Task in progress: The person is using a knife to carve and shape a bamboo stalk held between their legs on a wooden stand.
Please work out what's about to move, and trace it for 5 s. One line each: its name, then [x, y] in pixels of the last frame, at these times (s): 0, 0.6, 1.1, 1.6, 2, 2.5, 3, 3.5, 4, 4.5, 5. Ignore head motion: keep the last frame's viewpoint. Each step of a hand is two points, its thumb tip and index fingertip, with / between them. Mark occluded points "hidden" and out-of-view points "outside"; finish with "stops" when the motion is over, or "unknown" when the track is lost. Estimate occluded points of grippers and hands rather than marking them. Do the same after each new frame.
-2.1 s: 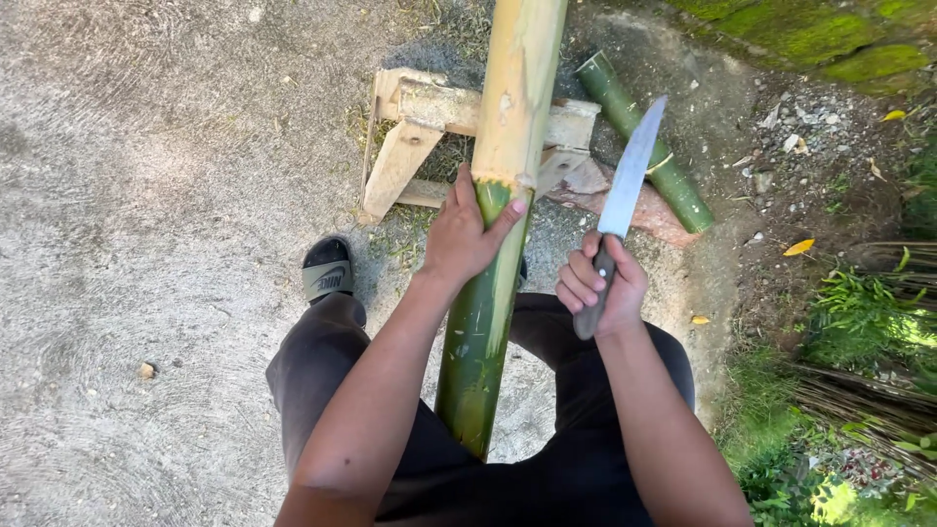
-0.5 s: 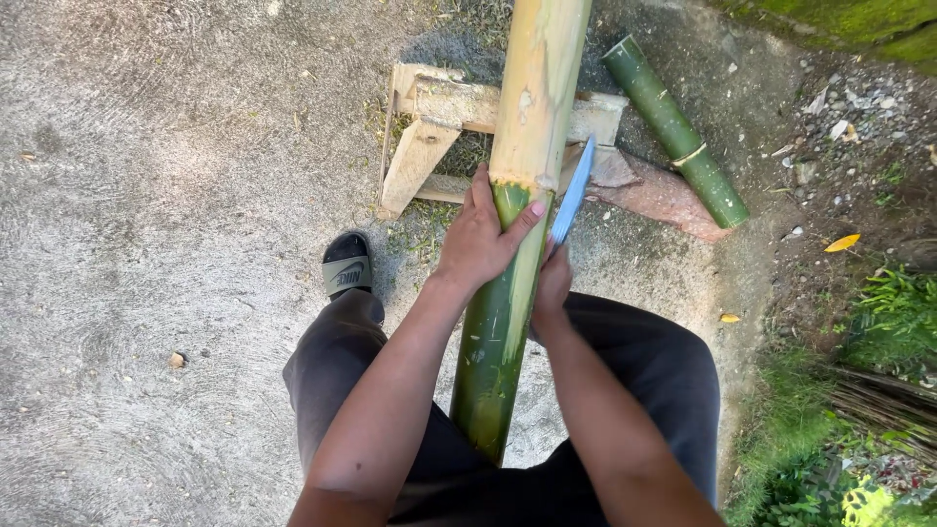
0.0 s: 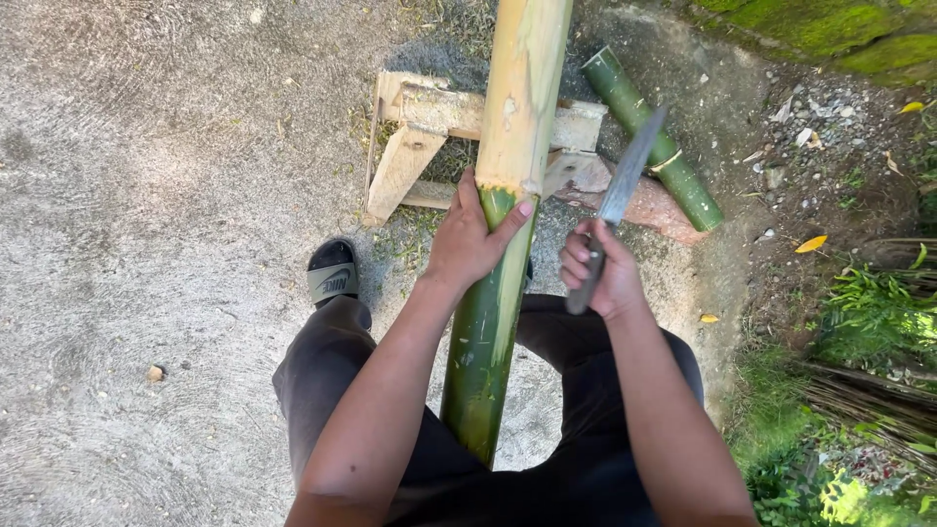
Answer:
knife with dark wooden handle: [615, 209] [607, 191] [599, 170] [605, 145] [621, 173] [601, 174] [608, 163] [605, 159] [607, 139] [606, 143] [613, 178]
left hand: [530, 206]/[461, 168] [536, 189]/[466, 156] [538, 183]/[468, 152] [535, 181]/[470, 150] stops
right hand: [601, 219]/[582, 236] [625, 194]/[595, 210] [616, 171]/[589, 192] [621, 150]/[592, 175] [641, 189]/[597, 200] [614, 192]/[584, 207] [618, 179]/[590, 198] [612, 173]/[586, 197] [613, 154]/[588, 180] [609, 161]/[586, 185] [635, 211]/[596, 232]

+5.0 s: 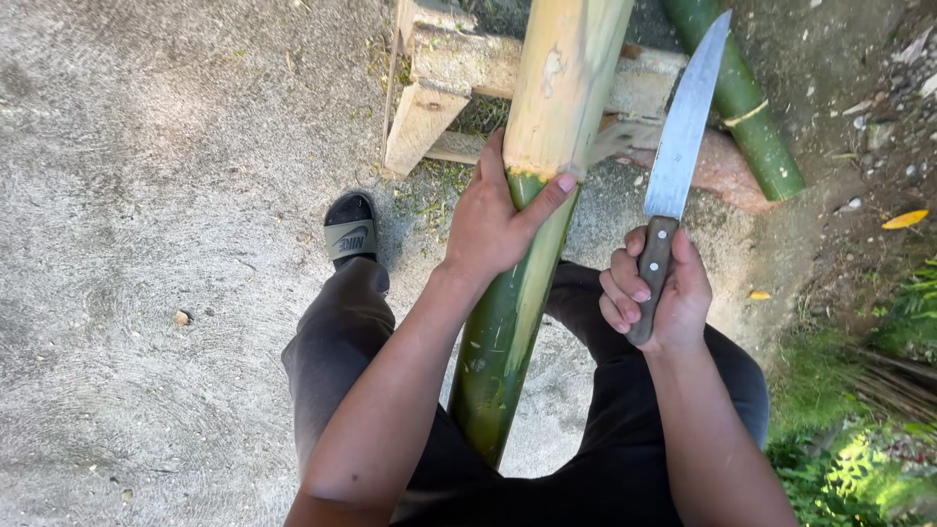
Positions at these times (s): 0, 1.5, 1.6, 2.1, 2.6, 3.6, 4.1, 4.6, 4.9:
knife with dark wooden handle: [671, 184] [667, 80] [680, 87] [668, 126] [551, 154] stops
left hand: [571, 178]/[496, 128] [573, 188]/[495, 134] [572, 190]/[496, 138] [511, 150]/[487, 133] [503, 183]/[522, 164] [512, 181]/[519, 172] [511, 180]/[519, 170] [507, 175]/[518, 171] [468, 144]/[471, 122]
right hand: [692, 230]/[638, 251] [659, 107]/[636, 132] [676, 111]/[638, 133] [691, 185]/[628, 197] [575, 233]/[532, 241] [565, 240]/[527, 243] [565, 240]/[525, 243] [562, 243]/[523, 243] [572, 237]/[528, 242]

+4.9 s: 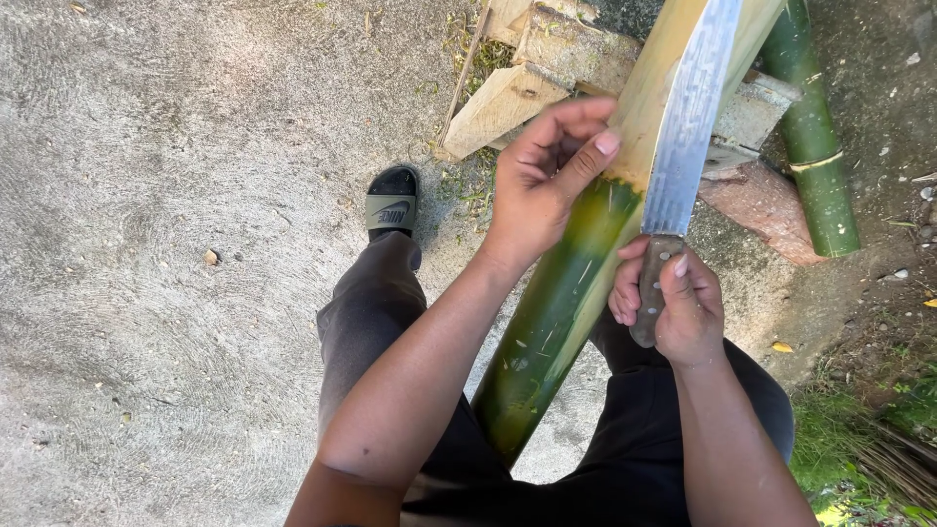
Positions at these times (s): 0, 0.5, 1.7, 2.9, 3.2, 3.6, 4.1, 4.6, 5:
knife with dark wooden handle: [678, 170] [676, 174] [830, 203] [739, 349] [686, 322] [708, 321] [732, 290] [735, 148] [723, 160]
left hand: [607, 143]/[612, 122] [610, 139]/[610, 140] [596, 134]/[585, 153] [632, 262]/[580, 185] [632, 241]/[610, 221] [634, 418]/[666, 345] [734, 319]/[673, 292] [770, 180]/[739, 137] [756, 176]/[712, 152]
right hand: [681, 260]/[626, 255] [684, 263]/[626, 259] [802, 224]/[767, 221] [731, 355]/[704, 358] [667, 338]/[646, 343] [669, 331]/[645, 337] [843, 285]/[830, 286] [772, 144]/[744, 175] [773, 138]/[751, 169]

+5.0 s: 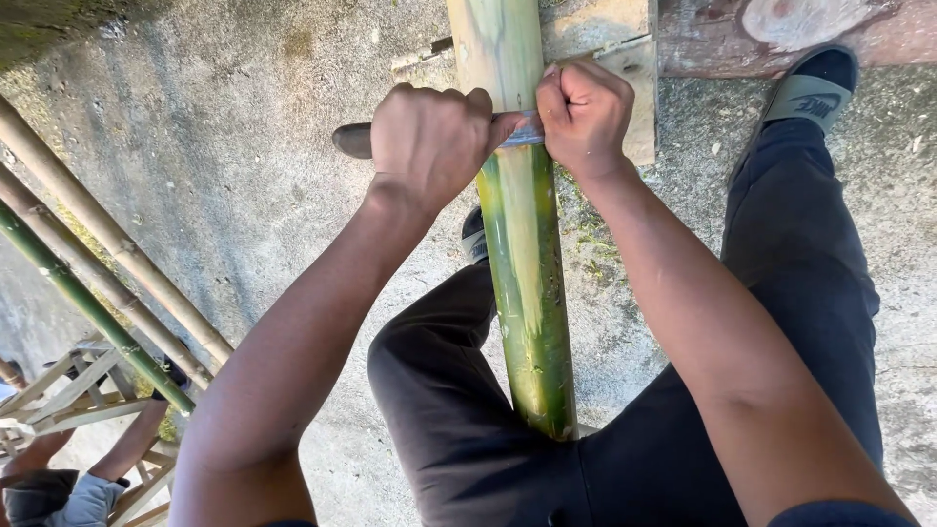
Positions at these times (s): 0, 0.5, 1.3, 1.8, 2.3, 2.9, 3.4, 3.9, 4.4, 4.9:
knife with dark wooden handle: [490, 133] [486, 156] [484, 157] [484, 196] [478, 160] [478, 182] [484, 218] [487, 296] [475, 160] [472, 157]
left hand: [521, 127]/[451, 146] [519, 147]/[455, 168] [521, 150]/[464, 160] [520, 190]/[459, 204] [516, 158]/[456, 166] [516, 183]/[454, 193] [518, 217]/[457, 233] [519, 289]/[468, 304] [516, 156]/[458, 158] [518, 150]/[458, 154]
right hand: [552, 69]/[563, 105] [558, 100]/[563, 134] [553, 97]/[560, 119] [552, 136]/[561, 164] [551, 109]/[560, 136] [551, 130]/[556, 160] [551, 168]/[560, 195] [538, 240]/[553, 270] [544, 97]/[553, 136] [540, 103]/[546, 138]

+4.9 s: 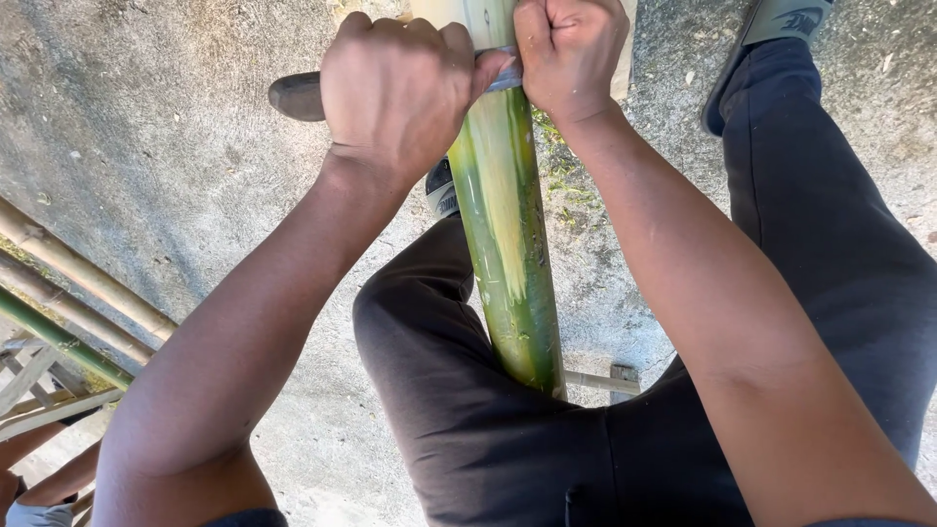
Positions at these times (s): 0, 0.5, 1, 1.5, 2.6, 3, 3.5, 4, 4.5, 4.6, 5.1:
knife with dark wooden handle: [451, 78] [457, 101] [445, 69] [446, 73] [443, 81] [443, 84] [471, 163] [443, 88] [452, 134] [448, 84] [457, 177]
left hand: [511, 58]/[433, 73] [511, 84]/[431, 108] [495, 54]/[410, 82] [494, 57]/[415, 69] [493, 64]/[414, 84] [492, 68]/[411, 90] [516, 147]/[441, 176] [498, 80]/[415, 107] [497, 120]/[423, 152] [495, 78]/[415, 108] [499, 164]/[427, 196]
right hand: outside/[543, 44] [537, 12]/[546, 67] outside/[537, 29] outside/[538, 35] outside/[533, 40] outside/[529, 38] [543, 80]/[549, 128] [527, 5]/[537, 55] [531, 49]/[538, 97] [527, 7]/[540, 58] [531, 94]/[543, 142]

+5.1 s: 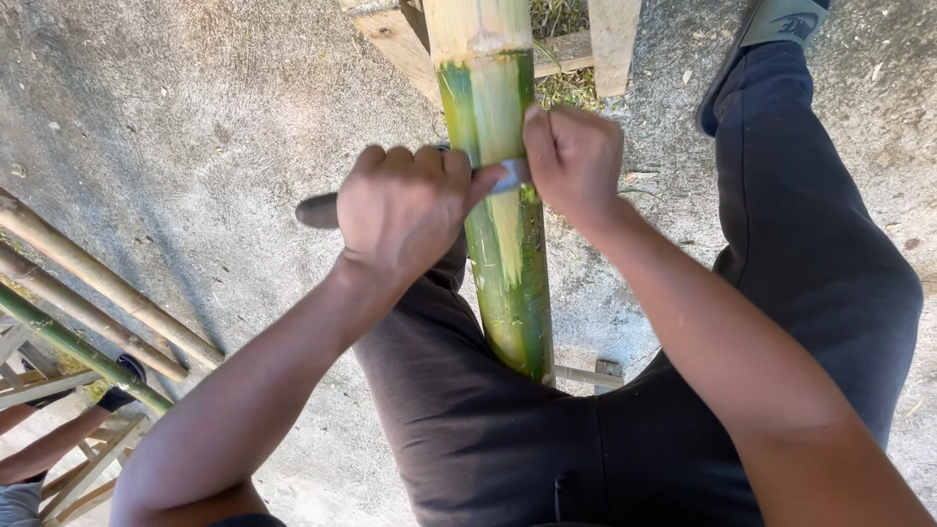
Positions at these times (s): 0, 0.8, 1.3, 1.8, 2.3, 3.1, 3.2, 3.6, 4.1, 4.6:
knife with dark wooden handle: [463, 184] [472, 194] [465, 144] [462, 166] [458, 186] [462, 161] [462, 156] [472, 226] [458, 165] [462, 214]
left hand: [507, 174]/[433, 203] [512, 181]/[440, 211] [511, 134]/[433, 162] [505, 165]/[431, 194] [494, 185]/[421, 210] [502, 109]/[451, 181] [482, 99]/[451, 176] [488, 171]/[465, 222] [473, 111]/[454, 166] [480, 161]/[454, 214]
right hand: [538, 104]/[547, 152] [543, 116]/[551, 161] [539, 61]/[546, 106] [539, 97]/[541, 143] [534, 106]/[542, 153] [532, 71]/[546, 120] [532, 68]/[551, 118] [537, 144]/[552, 188] [531, 76]/[548, 127] [531, 134]/[546, 179]

